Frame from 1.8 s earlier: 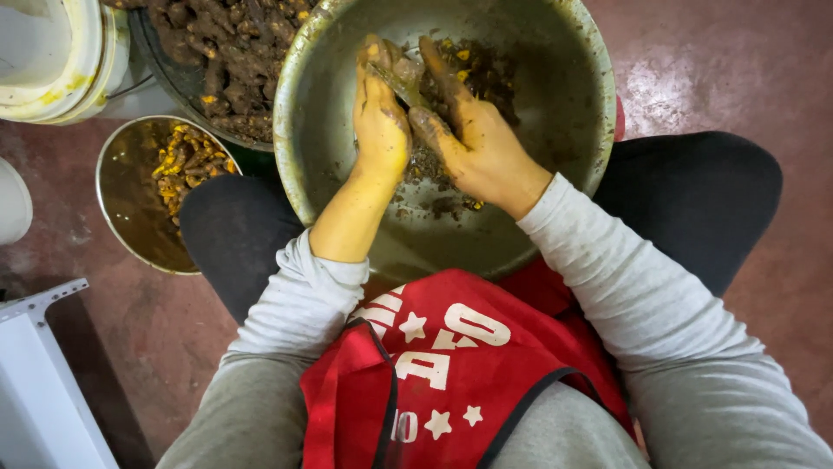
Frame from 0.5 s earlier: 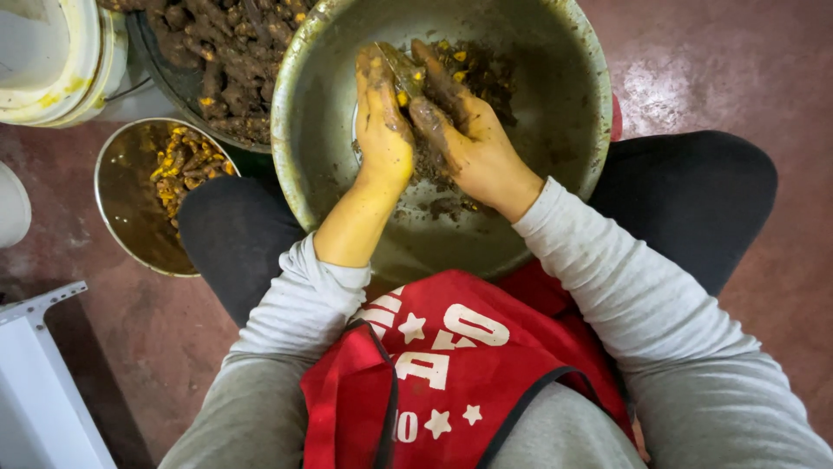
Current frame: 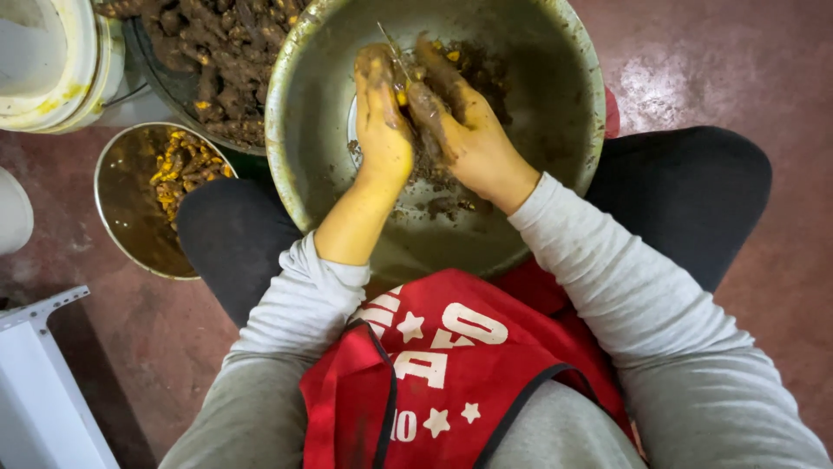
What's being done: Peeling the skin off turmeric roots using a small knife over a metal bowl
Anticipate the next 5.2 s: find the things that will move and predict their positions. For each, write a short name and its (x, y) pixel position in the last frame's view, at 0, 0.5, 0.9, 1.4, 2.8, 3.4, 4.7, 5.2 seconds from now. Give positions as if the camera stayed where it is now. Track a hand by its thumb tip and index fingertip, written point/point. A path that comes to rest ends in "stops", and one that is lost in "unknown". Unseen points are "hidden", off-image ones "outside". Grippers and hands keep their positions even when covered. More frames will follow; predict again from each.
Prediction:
small knife: (405, 68) (409, 82) (408, 79) (398, 92) (428, 74) (449, 37) (425, 87) (419, 84)
left hand: (378, 78)/(365, 58) (375, 82)/(362, 50) (378, 74)/(374, 53) (380, 73)/(382, 56) (392, 71)/(412, 73) (415, 51)/(421, 33) (393, 69)/(414, 81) (398, 80)/(414, 90)
right hand: (415, 92)/(418, 43) (413, 96)/(414, 40) (413, 95)/(411, 45) (408, 110)/(413, 44) (420, 86)/(407, 62) (455, 54)/(456, 70) (412, 113)/(439, 108) (414, 109)/(443, 102)

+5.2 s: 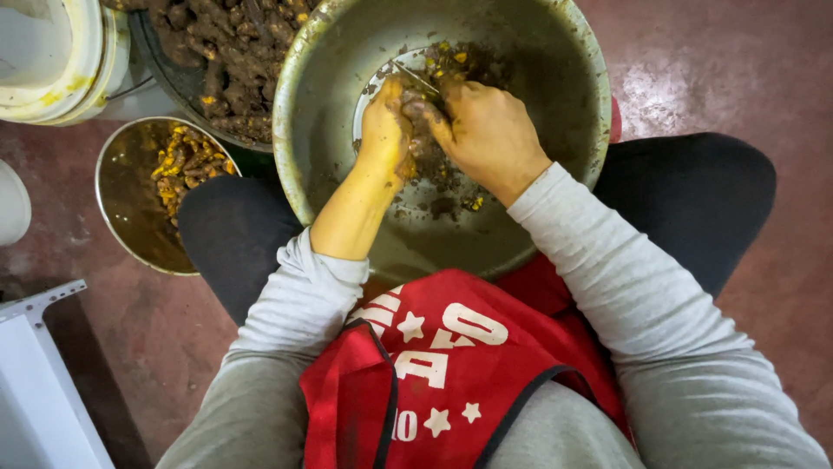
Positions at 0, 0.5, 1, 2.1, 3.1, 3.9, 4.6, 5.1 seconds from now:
small knife: (427, 86) (428, 80) (426, 88) (432, 86) (415, 100) (440, 87) (437, 84) (415, 99)
muddy turmeric root: (415, 109) (413, 97) (411, 104) (406, 99) (400, 98) (423, 84) (413, 91) (406, 88)
left hand: (405, 82)/(422, 92) (403, 62)/(419, 73) (397, 80)/(410, 92) (397, 52)/(416, 74) (377, 29)/(401, 64) (411, 67)/(425, 68) (399, 47)/(412, 50) (377, 45)/(391, 46)
right hand: (421, 111)/(450, 105) (414, 109)/(442, 95) (418, 115)/(442, 109) (410, 110)/(450, 97) (425, 112)/(420, 50) (443, 78)/(429, 52) (434, 85)/(436, 22) (418, 103)/(420, 40)

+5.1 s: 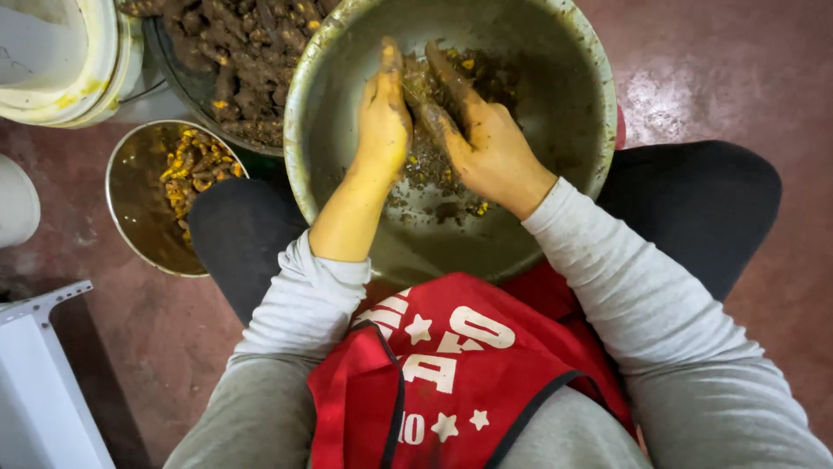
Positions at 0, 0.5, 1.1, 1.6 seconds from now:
small knife: (423, 104) (426, 85) (435, 89) hidden
muddy turmeric root: (414, 94) (420, 89) (430, 87) (437, 92)
left hand: (386, 52)/(399, 52) (400, 52)/(429, 63) (406, 59)/(428, 87) (413, 66)/(437, 86)
right hand: (427, 108)/(430, 47) (433, 96)/(429, 52) (437, 95)/(423, 66) (444, 84)/(428, 65)

